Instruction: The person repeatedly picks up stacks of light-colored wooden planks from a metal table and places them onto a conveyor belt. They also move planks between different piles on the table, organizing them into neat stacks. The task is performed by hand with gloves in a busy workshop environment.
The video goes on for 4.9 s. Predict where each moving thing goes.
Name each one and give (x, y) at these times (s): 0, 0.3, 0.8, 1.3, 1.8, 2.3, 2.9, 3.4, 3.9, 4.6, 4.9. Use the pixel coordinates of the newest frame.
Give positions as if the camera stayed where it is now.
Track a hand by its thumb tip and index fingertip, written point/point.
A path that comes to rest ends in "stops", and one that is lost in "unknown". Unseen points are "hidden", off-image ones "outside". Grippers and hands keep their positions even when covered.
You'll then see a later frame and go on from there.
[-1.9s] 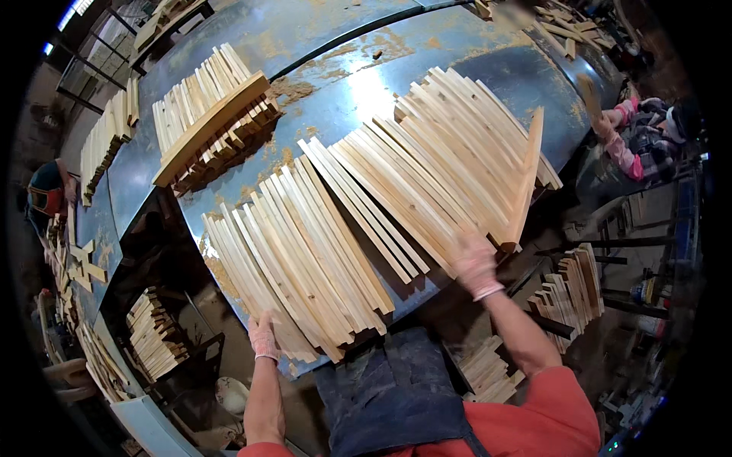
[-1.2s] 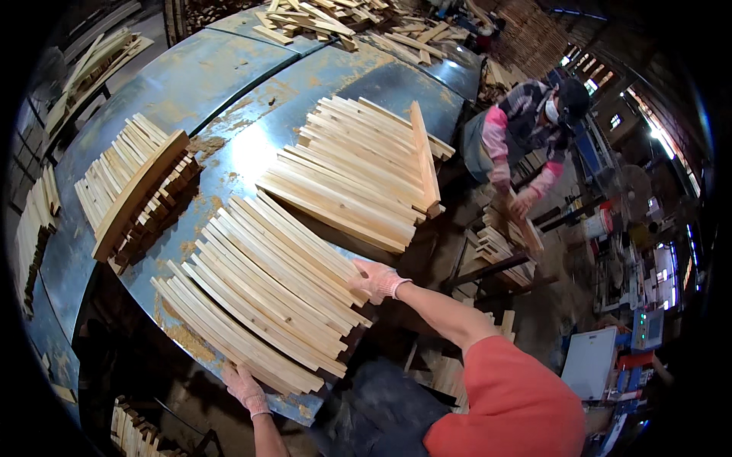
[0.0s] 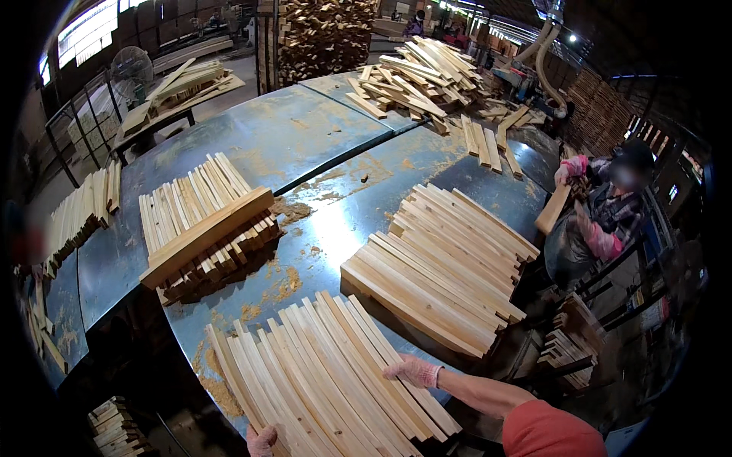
bundle of pale wooden slats: (326, 383) (327, 402) outside hidden hidden hidden hidden hidden hidden hidden hidden
few thin pale slats: (398, 360) (404, 386) hidden hidden hidden hidden hidden hidden hidden hidden hidden
left hand: (274, 429)/(260, 415) (282, 453)/(262, 434) unknown
right hand: (382, 370)/(382, 367) (388, 393)/(384, 388) outside unknown

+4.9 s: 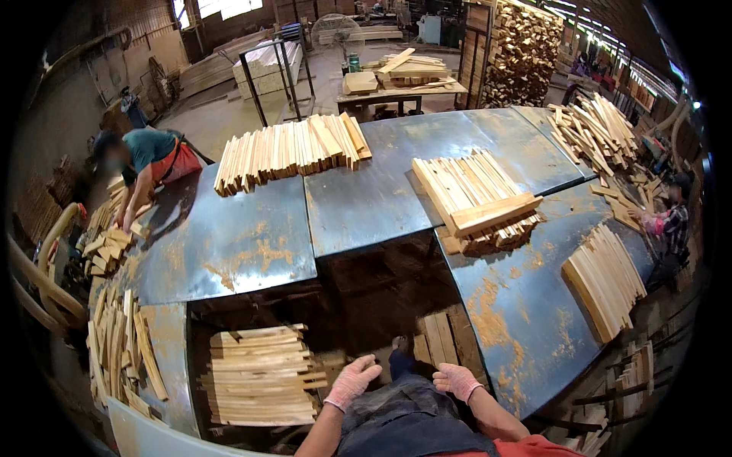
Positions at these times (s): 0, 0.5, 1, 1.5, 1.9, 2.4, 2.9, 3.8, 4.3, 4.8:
bundle of wooden slats with a wide plank: (323, 144) (323, 144) (323, 144) (322, 143) (315, 141) (317, 141) (319, 147) (344, 208) (341, 218) (345, 231)
left hand: (380, 368)/(373, 358) (360, 264)/(354, 266) (307, 195)/(303, 202) (284, 179)/(268, 189) (286, 179)/(271, 189) (290, 159)/(275, 163) (293, 163)/(276, 169) (305, 256)/(285, 254) (284, 242)/(281, 246) (292, 260)/(293, 263)
right hand: (442, 366)/(437, 368) (413, 249)/(420, 250) (380, 191)/(388, 195) (370, 159)/(380, 158) (359, 148)/(364, 152) (358, 138)/(365, 144) (358, 144)/(366, 151) (400, 222)/(402, 225) (405, 214)/(407, 213) (409, 245)/(407, 253)

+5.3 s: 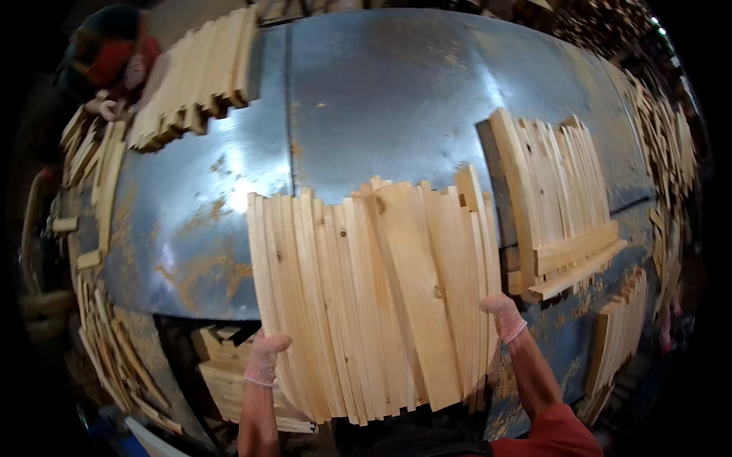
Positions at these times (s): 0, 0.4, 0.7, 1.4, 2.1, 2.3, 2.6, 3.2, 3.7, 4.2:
bundle of wooden slats with a wide plank: (377, 299) (339, 360) outside outside outside outside outside outside stops
left hand: (283, 334)/(288, 323) (275, 433)/(278, 419) outside outside outside outside outside outside outside unknown
right hand: (484, 301)/(471, 290) (469, 307)/(450, 297) (402, 421)/(367, 388) outside outside outside outside unknown

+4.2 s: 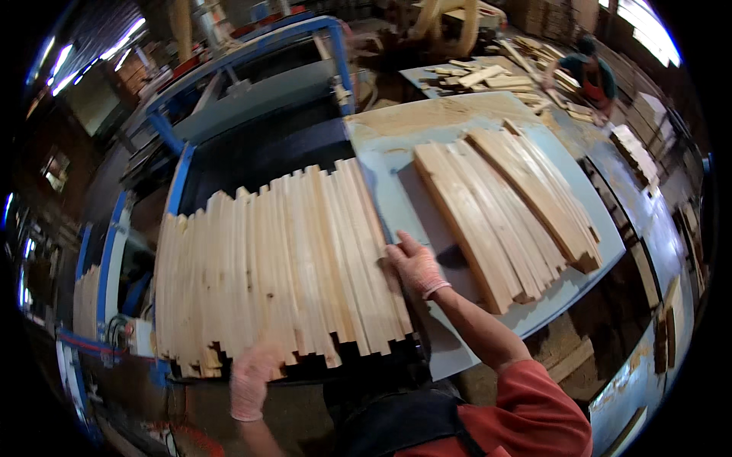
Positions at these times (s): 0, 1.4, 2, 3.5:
left hand: (271, 360)/(274, 349) (268, 389)/(293, 381) (368, 358)/(389, 345) (455, 254)/(437, 239)
right hand: (389, 250)/(398, 232) (388, 280)/(398, 259) (543, 234)/(564, 210) (565, 180)/(569, 185)

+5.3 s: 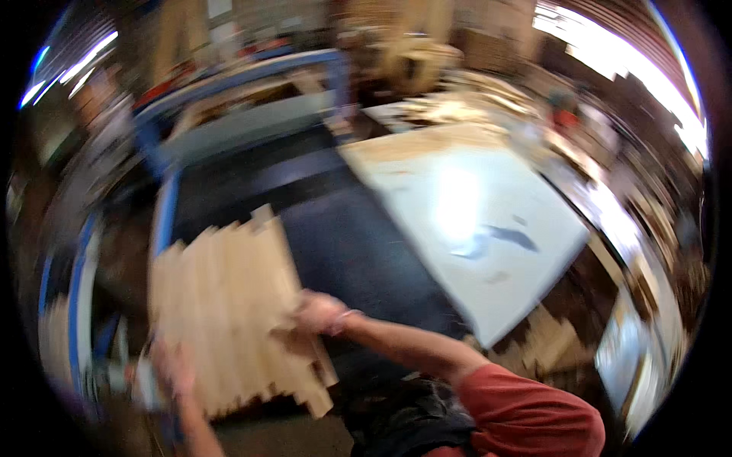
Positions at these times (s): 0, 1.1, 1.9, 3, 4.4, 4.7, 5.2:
bundle of uneven wooden slats: hidden (637, 392) (637, 392) (628, 398) (622, 380) (628, 382) (629, 381)
left hand: (183, 342)/(163, 336) (510, 369)/(501, 371) (561, 328)/(557, 331) (613, 375)/(608, 374) (629, 350)/(623, 347) (631, 362)/(625, 360) (631, 364)/(621, 365)
right hand: (295, 321)/(293, 316) (526, 411)/(521, 418) (574, 408)/(571, 409) unknown

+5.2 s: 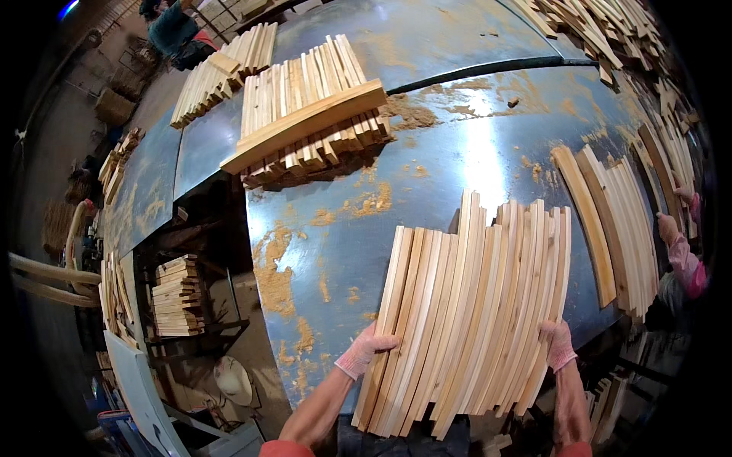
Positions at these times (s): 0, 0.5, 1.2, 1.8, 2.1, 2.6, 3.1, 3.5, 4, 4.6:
bundle of uneven wooden slats: (467, 318) (344, 363) (152, 415) (159, 450) (156, 443) (155, 436) outside outside outside outside
left hand: (398, 339)/(399, 324) (295, 396)/(302, 375) outside/(171, 443) outside outside (166, 455)/outside outside outside outside outside
right hand: (544, 322)/(541, 314) (471, 343)/(469, 326) (150, 386)/(155, 380) (136, 408)/(141, 405) (136, 404)/(141, 403) (133, 401)/(139, 389) (159, 452)/(163, 446) outside/(161, 451) outside/(155, 448) outside/(148, 454)

